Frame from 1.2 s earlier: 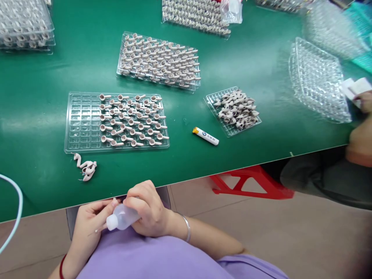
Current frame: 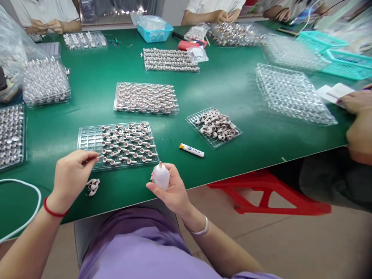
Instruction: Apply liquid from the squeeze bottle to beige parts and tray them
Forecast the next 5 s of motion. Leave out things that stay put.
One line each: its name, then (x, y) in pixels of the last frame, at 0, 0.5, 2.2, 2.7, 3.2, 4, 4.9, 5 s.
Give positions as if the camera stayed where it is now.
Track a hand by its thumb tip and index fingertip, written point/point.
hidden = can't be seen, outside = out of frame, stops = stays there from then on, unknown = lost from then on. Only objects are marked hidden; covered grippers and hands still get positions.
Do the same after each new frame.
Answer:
translucent squeeze bottle with needle tip: (161, 177) (162, 176) (156, 167) (154, 167) (148, 178) (144, 198) (148, 198) (149, 190)
beige earbud shell: (99, 157) hidden hidden hidden (102, 166) stops
beige earbud shell: hidden hidden hidden hidden (90, 180) (128, 200) (130, 203) (124, 204)
left hand: (96, 158)/(99, 157) (97, 167)/(99, 166) unknown
right hand: (147, 184)/(155, 171) (147, 184)/(156, 171) (143, 179)/(150, 161) (141, 179)/(149, 162) (132, 189)/(141, 173) (131, 208)/(136, 189) (134, 214)/(138, 189) (136, 210)/(138, 183)

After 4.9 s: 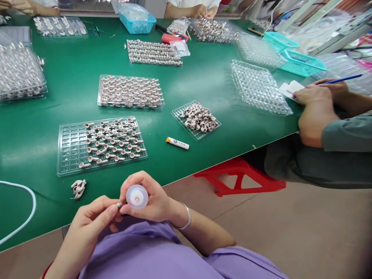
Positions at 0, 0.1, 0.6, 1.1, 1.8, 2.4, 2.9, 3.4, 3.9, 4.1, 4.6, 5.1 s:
translucent squeeze bottle with needle tip: (137, 197) (137, 189) (127, 196) (131, 205) (128, 209) (131, 207) (123, 231) (121, 229) (120, 228) (120, 229) (142, 194) (143, 183)
beige earbud shell: (118, 205) (113, 206) (95, 211) (95, 214) (95, 210) (95, 211) (110, 221) (110, 217) (111, 216) (111, 217) (101, 212) (85, 157)
left hand: (119, 206)/(124, 209) (111, 207)/(116, 205) (95, 216)/(98, 210) (96, 220)/(98, 211) (94, 217)/(94, 208) (94, 218)/(95, 209) (112, 222)/(116, 218) (114, 216)/(118, 221) (114, 215)/(118, 218) (113, 215)/(117, 219) (106, 215)/(105, 213) (83, 156)/(88, 157)
right hand: (122, 215)/(127, 189) (125, 211)/(126, 182) (122, 212)/(125, 190) (127, 221)/(125, 196) (125, 221)/(122, 200) (128, 221)/(125, 198) (124, 217)/(119, 218) (120, 215)/(119, 217) (122, 215)/(119, 217) (123, 215)/(119, 217) (128, 202)/(134, 190) (130, 188)/(138, 179)

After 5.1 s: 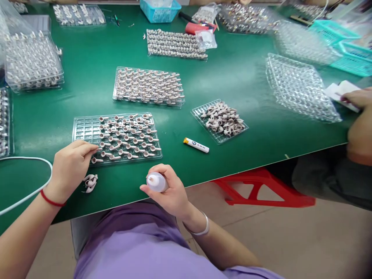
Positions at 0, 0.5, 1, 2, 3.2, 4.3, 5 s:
translucent squeeze bottle with needle tip: (157, 182) (157, 182) (157, 182) (135, 206) (145, 203) (142, 213) (128, 224)
beige earbud shell: hidden hidden (86, 173) (119, 212) (109, 199) (112, 215) (118, 213)
left hand: (96, 149)/(100, 150) (98, 177)/(92, 177) (90, 176)/(88, 174) (118, 213)/(121, 224) (105, 208)/(111, 196) (112, 221)/(116, 210) (123, 220)/(123, 218)
right hand: (142, 186)/(151, 178) (142, 185)/(151, 177) (143, 186)/(152, 178) (124, 219)/(125, 200) (140, 215)/(138, 193) (137, 218)/(135, 200) (131, 214)/(126, 213)

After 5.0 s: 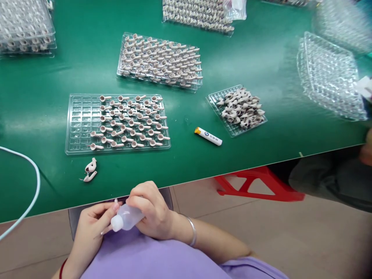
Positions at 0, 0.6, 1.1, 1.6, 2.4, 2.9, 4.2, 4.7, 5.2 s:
translucent squeeze bottle with needle tip: (127, 217) (124, 219) (143, 207) (172, 162) (176, 162) (176, 162) (138, 198) (149, 192) (149, 200)
beige earbud shell: (116, 203) (117, 201) (116, 209) (98, 149) (97, 122) stops
beige earbud shell: (91, 165) (91, 165) (91, 165) (91, 165) (91, 165) (89, 158) (119, 205) (110, 185) (110, 184)
left hand: (121, 211)/(121, 207) (121, 207)/(122, 207) (120, 214)/(122, 214) (99, 153)/(98, 150) (90, 137)/(84, 141) (92, 161)/(84, 166) (118, 204)/(124, 200) (103, 192)/(109, 182) (103, 193)/(111, 180)
right hand: (131, 206)/(126, 205) (128, 208)/(125, 206) (129, 215)/(135, 197) (156, 170)/(163, 156) (158, 169)/(166, 155) (158, 170)/(166, 156) (121, 214)/(126, 190) (144, 203)/(147, 182) (144, 210)/(142, 186)

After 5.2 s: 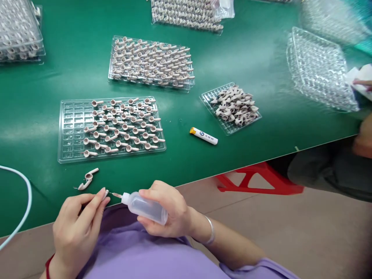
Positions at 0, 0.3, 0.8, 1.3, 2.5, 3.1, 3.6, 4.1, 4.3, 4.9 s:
translucent squeeze bottle with needle tip: (146, 208) (145, 208) (145, 208) (150, 207) (126, 229) (160, 190) (166, 183) (165, 183) (166, 183) (160, 180)
beige earbud shell: (105, 193) (106, 194) (106, 193) (105, 194) (113, 210) (115, 223) (94, 163) (88, 116) stops
left hand: (100, 201)/(107, 188) (101, 200)/(106, 188) (101, 201)/(105, 189) (101, 200)/(107, 188) (117, 212)/(122, 217) (115, 228)/(121, 224) (94, 166)/(94, 161) (85, 116)/(87, 120) (82, 117)/(87, 118) (97, 175)/(91, 178)
right hand: (141, 218)/(138, 194) (141, 217)/(137, 193) (141, 217)/(137, 194) (145, 218)/(143, 194) (126, 213)/(122, 213) (140, 201)/(150, 186) (144, 188)/(154, 178) (145, 188)/(154, 180) (146, 188)/(155, 179) (142, 187)/(148, 175)

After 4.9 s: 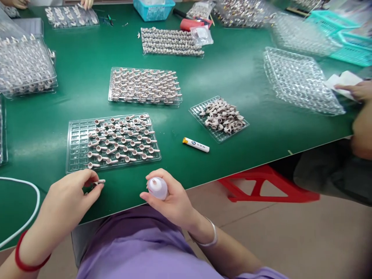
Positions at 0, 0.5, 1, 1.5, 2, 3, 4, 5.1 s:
translucent squeeze bottle with needle tip: (158, 188) (145, 207) (146, 217) (148, 215) (150, 199) (145, 211) (131, 233) (127, 231)
beige earbud shell: (100, 182) (124, 208) (125, 220) (124, 218) (108, 202) (108, 202) (118, 221) (119, 215)
left hand: (102, 184)/(97, 187) (125, 214)/(129, 208) (129, 223)/(135, 224) (129, 219)/(133, 224) (106, 207)/(107, 201) (108, 208)/(109, 201) (122, 227)/(127, 225) (126, 222)/(126, 217)
right hand: (142, 195)/(147, 183) (129, 215)/(132, 204) (131, 229)/(132, 217) (129, 228)/(131, 216) (142, 210)/(148, 183) (139, 221)/(136, 199) (131, 227)/(126, 220) (131, 220)/(127, 219)

